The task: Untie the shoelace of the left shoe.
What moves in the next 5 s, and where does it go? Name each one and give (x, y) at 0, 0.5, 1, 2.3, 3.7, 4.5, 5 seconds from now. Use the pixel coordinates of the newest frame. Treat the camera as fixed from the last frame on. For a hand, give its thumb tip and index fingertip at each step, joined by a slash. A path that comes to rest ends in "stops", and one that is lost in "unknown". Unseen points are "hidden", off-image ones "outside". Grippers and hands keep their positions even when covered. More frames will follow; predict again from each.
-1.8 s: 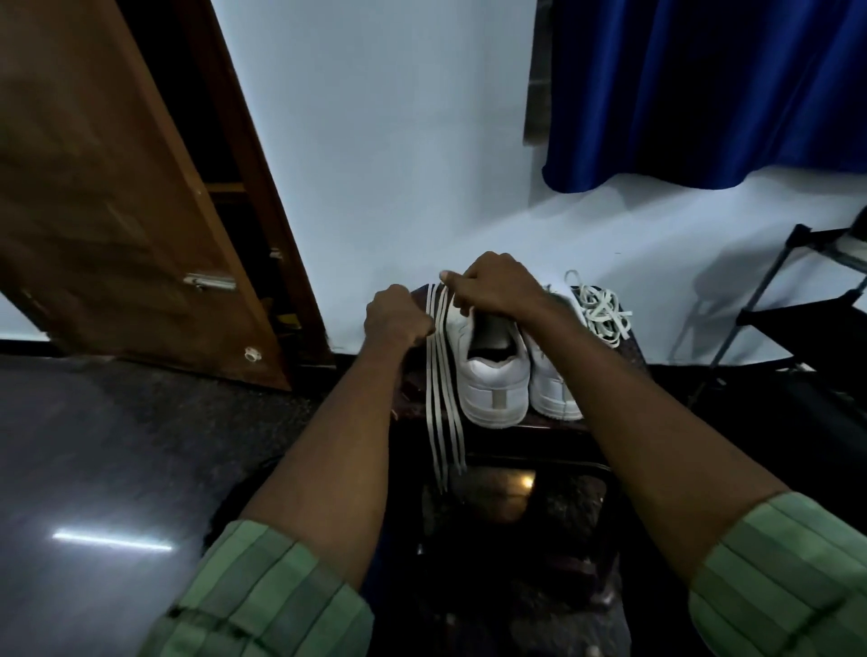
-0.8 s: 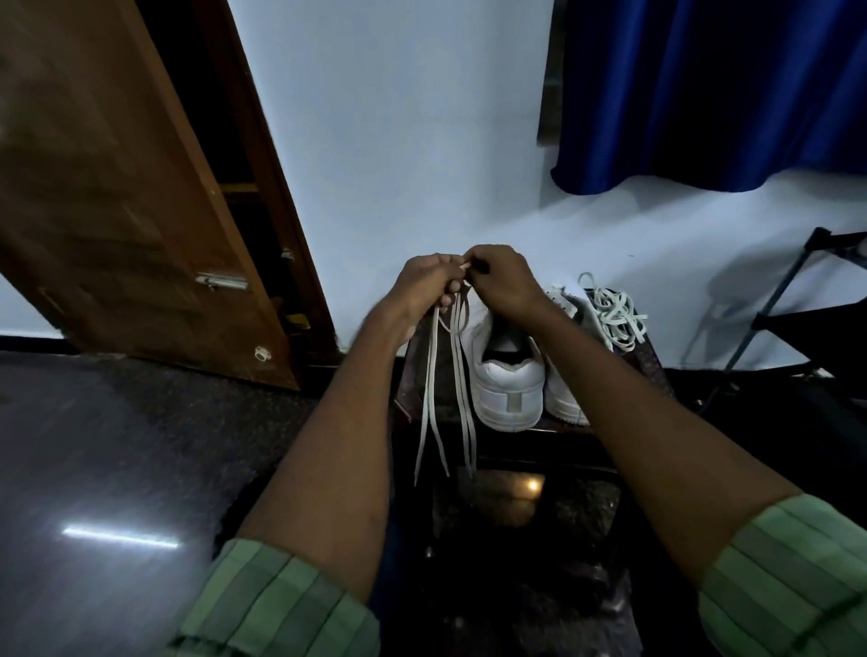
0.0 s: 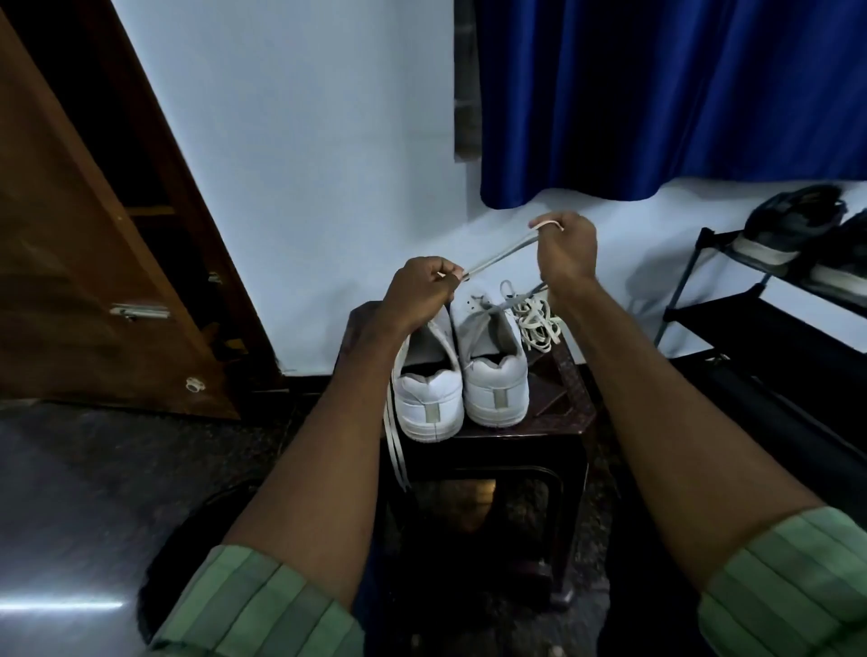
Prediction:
long white shoelace: (504, 252) (494, 293) (496, 304) (515, 316) (495, 282) (534, 261) (572, 335)
tangled bundle of white laces: (535, 321) (535, 321) (535, 321) (535, 321) (535, 321) (535, 321) (548, 334)
left hand: (458, 271)/(460, 280) (481, 257)/(484, 264) (482, 277)/(485, 275) (492, 281)/(493, 282) (487, 288)/(491, 278) (484, 264)/(486, 264) (540, 327)/(535, 299)
right hand: (548, 235)/(526, 226) (505, 252)/(498, 274) (483, 300)/(487, 281) (502, 291)/(509, 295) (505, 290)/(500, 291) (518, 266)/(517, 276) (566, 297)/(557, 301)

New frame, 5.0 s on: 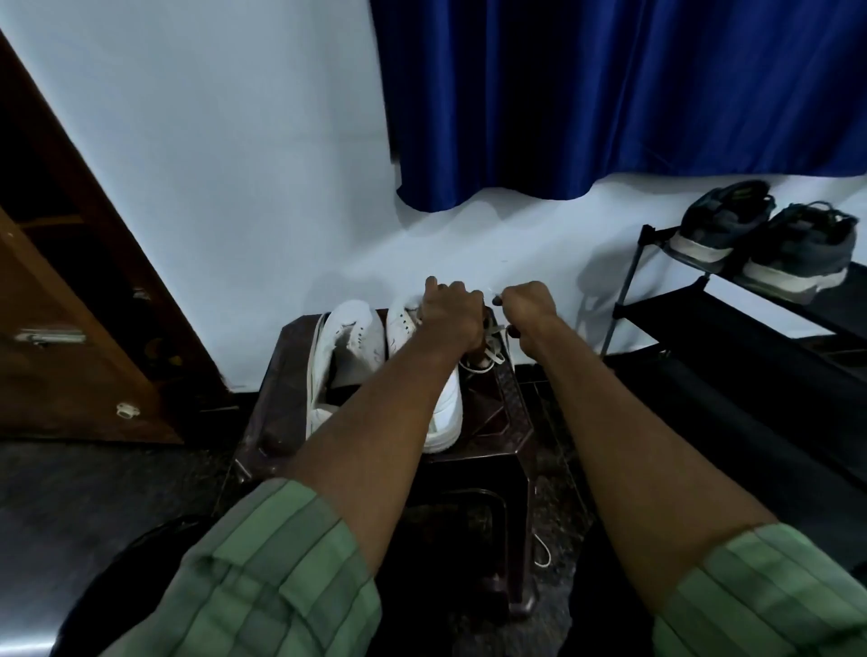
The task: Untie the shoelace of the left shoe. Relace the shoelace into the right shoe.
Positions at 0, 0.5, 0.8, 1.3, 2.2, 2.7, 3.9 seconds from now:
long white shoelace: (509, 345) (504, 339) (535, 579) stops
tangled bundle of white laces: (485, 345) (477, 334) (382, 269) (211, 280) (58, 464) (126, 611) hidden
left hand: (478, 337)/(474, 307) (464, 310)/(467, 296) (373, 259)/(368, 248) (209, 276)/(222, 255) (75, 444)/(105, 440) (105, 599)/(100, 601) (289, 375)/(296, 364)
right hand: (505, 304)/(497, 307) (496, 306)/(483, 301) (427, 298)/(411, 289) (263, 361)/(271, 359) (114, 395)/(123, 407) (137, 579)/(152, 589) (298, 361)/(303, 351)

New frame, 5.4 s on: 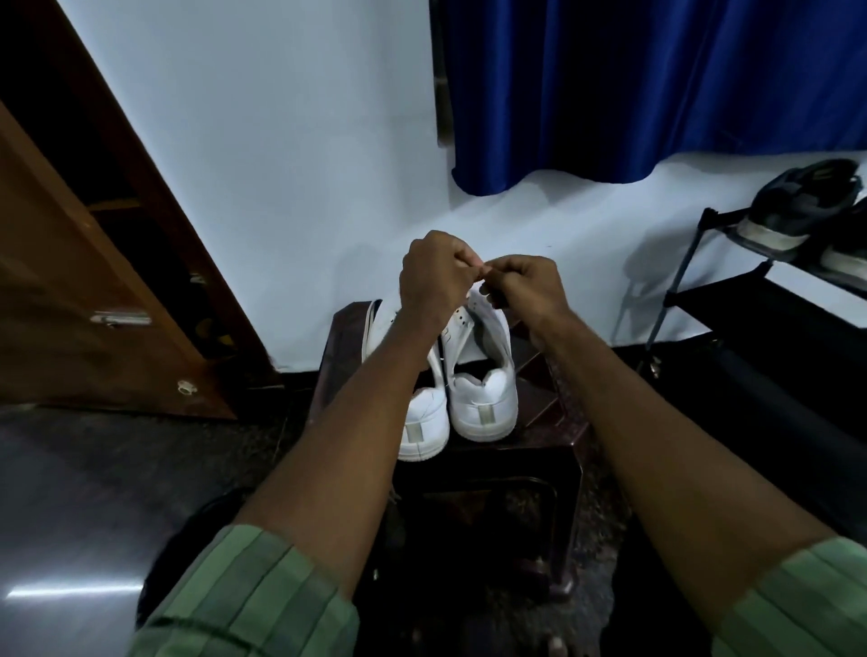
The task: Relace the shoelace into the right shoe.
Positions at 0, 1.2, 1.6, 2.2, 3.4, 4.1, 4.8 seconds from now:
long white shoelace: (484, 278) (473, 297) (455, 282) (463, 289) (446, 303) (458, 298) (457, 298)
left hand: (481, 273)/(479, 272) (459, 296)/(464, 298) (446, 277)/(453, 283) (464, 296)/(443, 296) (432, 298)/(424, 305) (441, 303)/(441, 305) (446, 290)/(422, 285)
right hand: (487, 278)/(480, 278) (485, 303)/(481, 303) (467, 288)/(464, 288) (465, 288)/(464, 283) (462, 309)/(454, 309) (455, 304)/(464, 298) (456, 302)/(464, 298)

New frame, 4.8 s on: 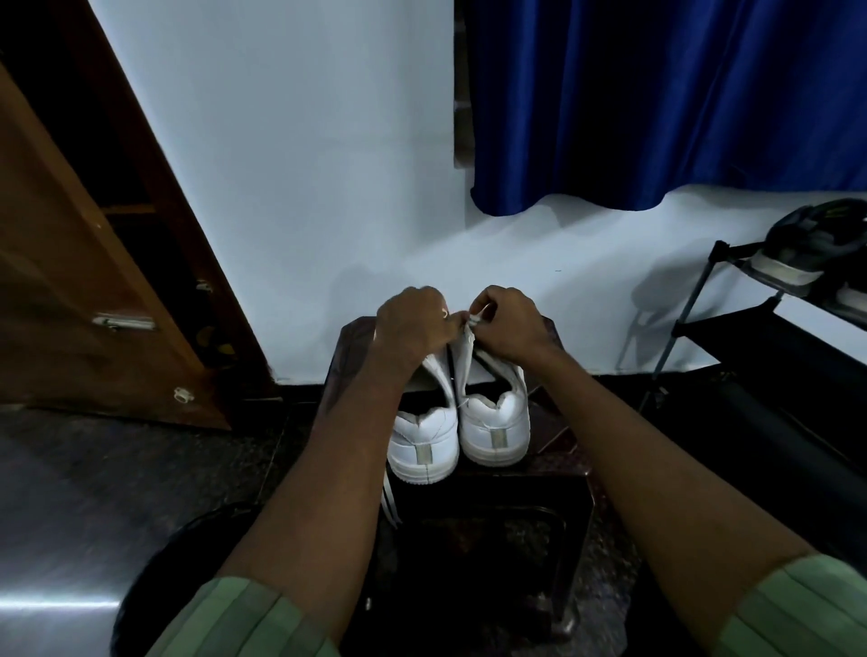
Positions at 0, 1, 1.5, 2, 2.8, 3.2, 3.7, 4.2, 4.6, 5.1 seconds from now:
long white shoelace: (471, 317) (459, 319) (459, 306) (463, 317) (465, 325) (498, 326) (501, 322) (442, 317) (482, 319) (486, 313)
left hand: (459, 309)/(435, 303) (448, 256)/(436, 287) (435, 247)/(455, 268) (447, 255)/(453, 279) (443, 265)/(451, 291) (431, 249)/(443, 276) (426, 244)/(439, 263) (398, 256)/(403, 247) (423, 295)/(399, 261) (486, 301)/(487, 295)
right hand: (469, 322)/(477, 318) (471, 326)/(477, 317) (475, 327)/(477, 317) (477, 325)/(468, 314) (459, 296)/(454, 245) (493, 296)/(505, 275) (497, 274)/(491, 268) (441, 316)/(441, 280) (474, 306)/(480, 285) (493, 312)/(486, 301)

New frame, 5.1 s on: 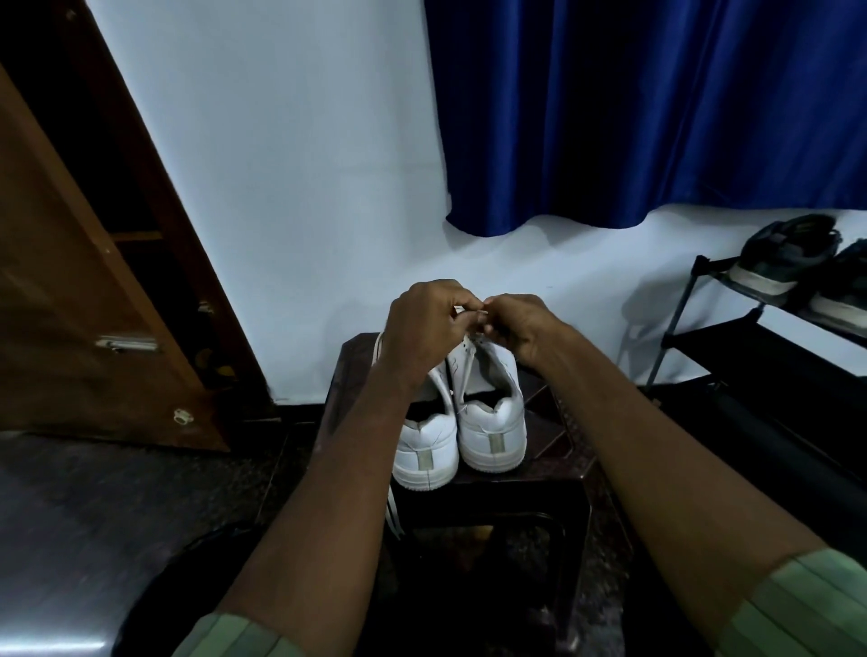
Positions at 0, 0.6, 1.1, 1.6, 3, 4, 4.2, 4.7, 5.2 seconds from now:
long white shoelace: (481, 325) (483, 345) (496, 322) (498, 342) (492, 326) (489, 325) (492, 327) (490, 328) (478, 321)
left hand: (481, 314)/(482, 308) (460, 310)/(464, 319) (466, 313)/(470, 301) (459, 304)/(472, 309) (464, 308)/(460, 310) (475, 322)/(471, 307) (464, 310)/(464, 302) (464, 278)/(470, 280) (470, 279)/(470, 275)
right hand: (488, 324)/(481, 314) (484, 348)/(498, 357) (520, 309)/(507, 321) (506, 337)/(512, 345) (493, 310)/(491, 325) (512, 275)/(502, 254) (495, 294)/(487, 277) (484, 291)/(480, 292) (477, 288)/(478, 288)

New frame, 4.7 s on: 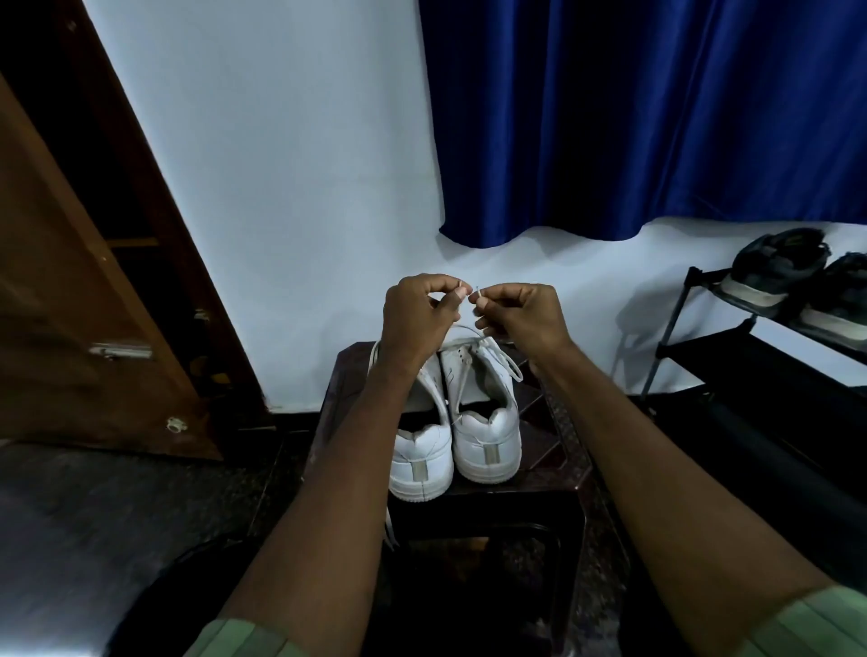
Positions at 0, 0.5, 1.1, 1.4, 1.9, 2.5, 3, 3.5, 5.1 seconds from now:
long white shoelace: (485, 339) (474, 331) (472, 332) (472, 323) (491, 304) (494, 320) (506, 320) (497, 343) (346, 307)
left hand: (460, 289)/(465, 291) (465, 290)/(466, 286) (460, 291)/(462, 288) (465, 282)/(471, 285) (473, 286)/(467, 318) (473, 285)/(468, 321) (494, 293)/(483, 333) (499, 371)/(484, 347) unknown
right hand: (479, 302)/(475, 302) (472, 298)/(473, 299) (469, 301)/(465, 303) (468, 297)/(463, 294) (514, 280)/(515, 275) (509, 263)/(514, 291) (525, 254)/(530, 282) (474, 310)/(498, 332) (307, 309)/(376, 324)

